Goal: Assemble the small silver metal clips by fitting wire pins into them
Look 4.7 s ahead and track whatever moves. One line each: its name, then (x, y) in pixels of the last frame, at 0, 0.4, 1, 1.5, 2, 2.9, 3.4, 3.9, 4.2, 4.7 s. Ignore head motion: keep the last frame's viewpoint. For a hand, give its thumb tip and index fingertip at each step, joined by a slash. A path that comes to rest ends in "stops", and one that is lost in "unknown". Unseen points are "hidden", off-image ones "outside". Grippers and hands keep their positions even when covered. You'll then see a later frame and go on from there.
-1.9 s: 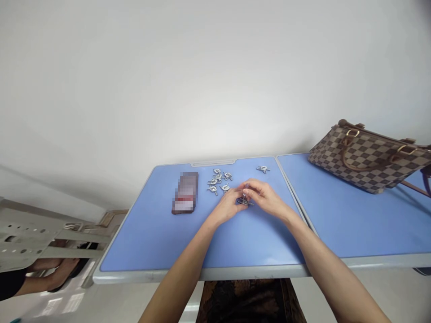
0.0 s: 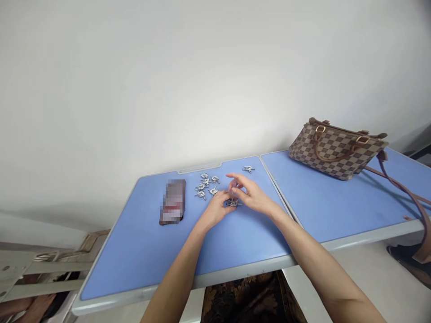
right hand: (235, 190)/(225, 177) (239, 183)/(232, 177) (238, 186)/(231, 180) (236, 187)/(230, 182) (237, 188)/(229, 183) stops

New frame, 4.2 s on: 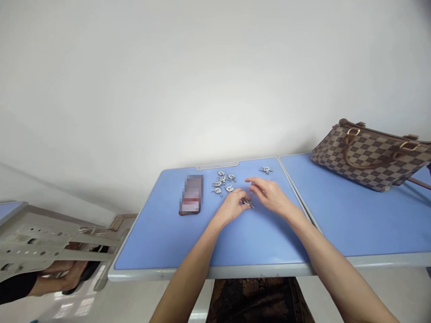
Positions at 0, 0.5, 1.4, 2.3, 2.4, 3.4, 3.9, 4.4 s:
thin metal hex key: (251, 193) (251, 192) (251, 193) (254, 191) (254, 190) (260, 183) stops
right hand: (252, 187)/(245, 181) (249, 186)/(247, 184) (247, 186)/(254, 191) (252, 181)/(257, 188) (255, 177)/(260, 186) (264, 169)/(264, 178) stops

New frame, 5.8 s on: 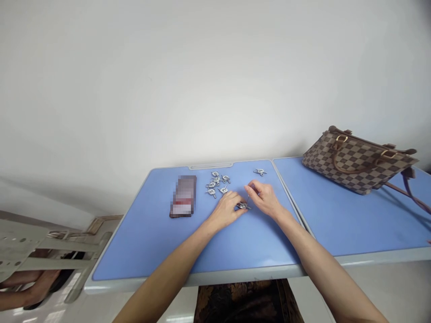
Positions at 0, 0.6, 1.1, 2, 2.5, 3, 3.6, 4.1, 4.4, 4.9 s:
right hand: (246, 188)/(248, 193) (245, 191)/(241, 193) (246, 192)/(239, 184) (246, 190)/(247, 192) (245, 190)/(248, 190) (249, 188)/(241, 183) (243, 192)/(251, 194) (245, 190)/(242, 185) (251, 188)/(241, 182) (244, 190)/(246, 191)

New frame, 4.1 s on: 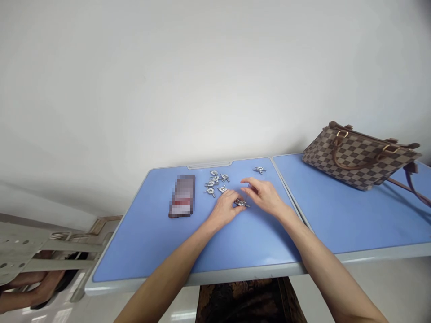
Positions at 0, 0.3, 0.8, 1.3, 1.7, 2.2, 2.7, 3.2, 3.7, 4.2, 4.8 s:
right hand: (244, 189)/(241, 184) (250, 186)/(240, 181) (243, 189)/(245, 190) (249, 187)/(240, 183) (243, 190)/(250, 192) (247, 187)/(239, 180) (244, 186)/(246, 188) (251, 178)/(252, 181) (251, 179)/(251, 182) (253, 177)/(253, 180) (246, 184)/(249, 190)

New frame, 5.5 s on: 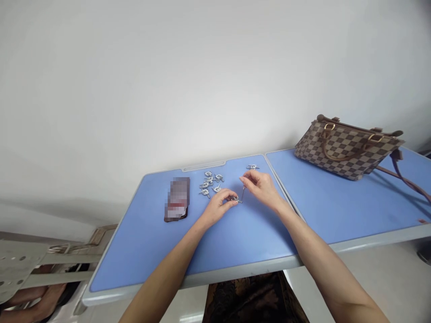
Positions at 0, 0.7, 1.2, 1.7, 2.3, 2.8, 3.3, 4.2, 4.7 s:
small silver metal clip: (234, 198) (237, 205) stops
left hand: (237, 202)/(238, 199) (241, 207)/(241, 205) stops
right hand: (241, 179)/(243, 183) (240, 180)/(243, 184) (238, 182)/(241, 186) (237, 185)/(239, 188) (236, 186)/(239, 188) (235, 186)/(238, 189) (236, 186)/(247, 192) (241, 192)/(237, 192) (236, 194)/(239, 195)

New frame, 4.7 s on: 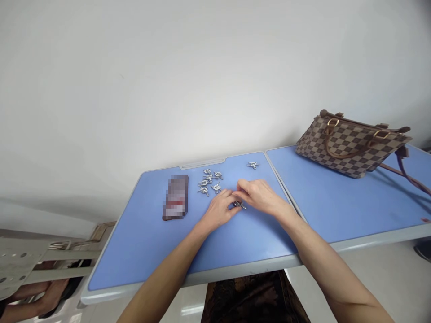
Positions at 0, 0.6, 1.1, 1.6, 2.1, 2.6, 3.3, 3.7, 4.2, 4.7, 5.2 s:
right hand: (236, 192)/(239, 193) (237, 193)/(244, 196) (242, 189)/(253, 196) (237, 190)/(239, 190) (242, 189)/(246, 197) (237, 192)/(250, 197) (236, 194)/(238, 193) (235, 192)/(241, 195) (237, 191)/(241, 195) (235, 194)/(244, 198) (237, 190)/(245, 196)

